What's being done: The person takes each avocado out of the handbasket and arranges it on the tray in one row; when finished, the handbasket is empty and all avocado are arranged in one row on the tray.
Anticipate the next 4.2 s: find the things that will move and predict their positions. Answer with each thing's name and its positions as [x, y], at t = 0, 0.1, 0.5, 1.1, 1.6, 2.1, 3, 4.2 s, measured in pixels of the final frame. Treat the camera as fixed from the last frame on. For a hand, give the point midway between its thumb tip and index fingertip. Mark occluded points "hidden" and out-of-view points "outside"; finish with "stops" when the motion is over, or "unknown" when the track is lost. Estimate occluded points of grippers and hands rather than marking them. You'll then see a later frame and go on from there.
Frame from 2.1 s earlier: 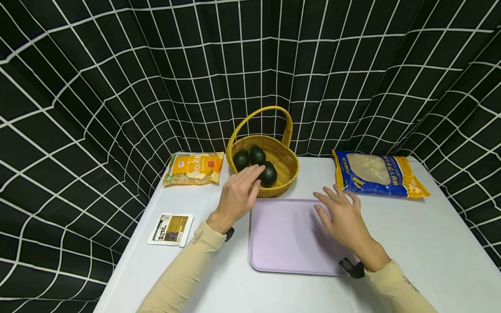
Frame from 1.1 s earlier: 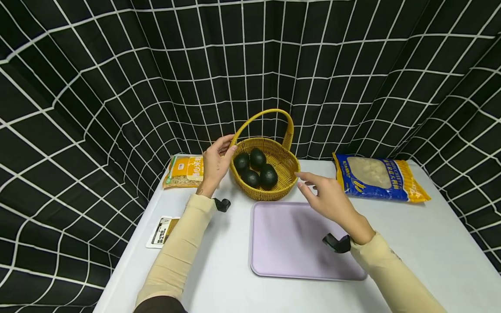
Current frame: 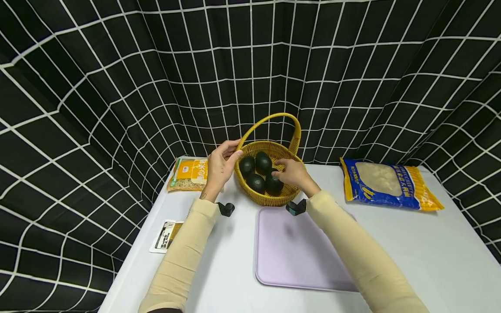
dark green avocado: [274, 183] [274, 183] [272, 184] [273, 185] [274, 185] [275, 185] [278, 176] [275, 195]
right hand: [279, 168] [278, 169] [274, 172] [273, 174] [273, 176] [273, 176] [276, 168] [274, 187]

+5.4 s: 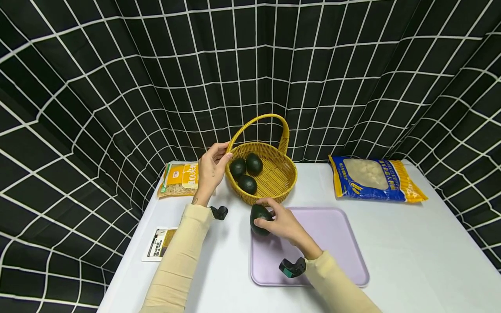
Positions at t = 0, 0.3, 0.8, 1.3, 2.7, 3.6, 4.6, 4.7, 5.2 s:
dark green avocado: [261, 220] [260, 222] [258, 227] [259, 229] stops
right hand: [260, 213] [259, 215] [259, 216] [260, 217] [262, 217] [256, 188] [250, 175] [250, 175] [246, 179]

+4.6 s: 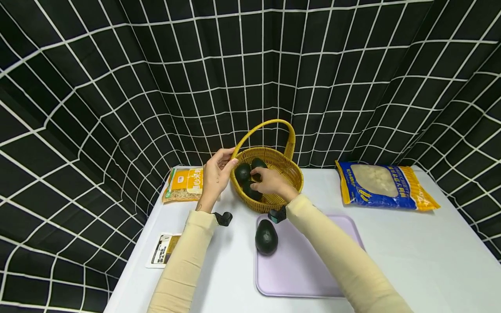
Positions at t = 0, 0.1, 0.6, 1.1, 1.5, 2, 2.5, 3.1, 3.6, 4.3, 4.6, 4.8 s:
dark green avocado: [251, 190] [251, 190] [252, 190] [252, 190] [252, 191] [254, 191] [257, 188] [259, 181] [265, 186] [275, 205] [278, 209] [281, 214]
right hand: [255, 180] [255, 181] [251, 184] [250, 186] [250, 187] [252, 187] [256, 183] [261, 175] [267, 179] [279, 200] [283, 205] [286, 209]

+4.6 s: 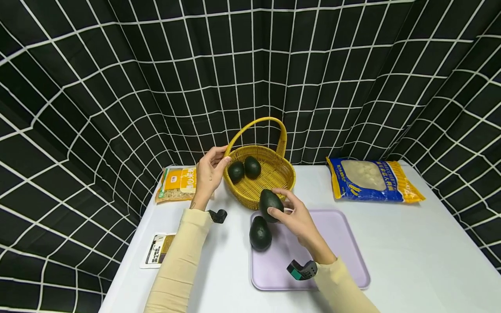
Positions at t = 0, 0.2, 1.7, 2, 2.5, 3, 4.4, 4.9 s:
dark green avocado: [271, 205] [274, 210] [283, 236] stops
right hand: [275, 201] [278, 205] [285, 228] [286, 229] [290, 229] [294, 219] [275, 169] [266, 162]

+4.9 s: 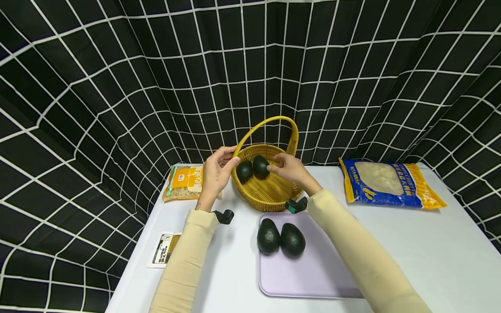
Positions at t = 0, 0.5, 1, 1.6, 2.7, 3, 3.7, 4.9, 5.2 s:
dark green avocado: [261, 167] [261, 167] [261, 167] [259, 167] [262, 170] [261, 169] [266, 167] [280, 180] [289, 187]
right hand: [276, 163] [271, 157] [266, 156] [260, 161] [262, 165] [263, 163] [267, 160] [283, 173] [292, 180]

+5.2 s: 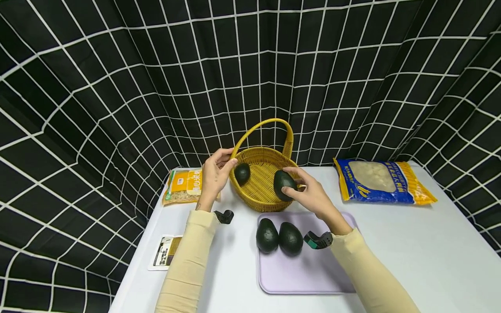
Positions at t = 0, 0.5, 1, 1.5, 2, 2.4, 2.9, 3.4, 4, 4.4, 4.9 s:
dark green avocado: [284, 185] [297, 198] [307, 215] [313, 231] [315, 239] stops
right hand: [288, 179] [301, 192] [311, 208] [315, 222] [318, 230] [317, 232] [320, 231] [322, 223] [309, 191] [294, 177] [277, 167]

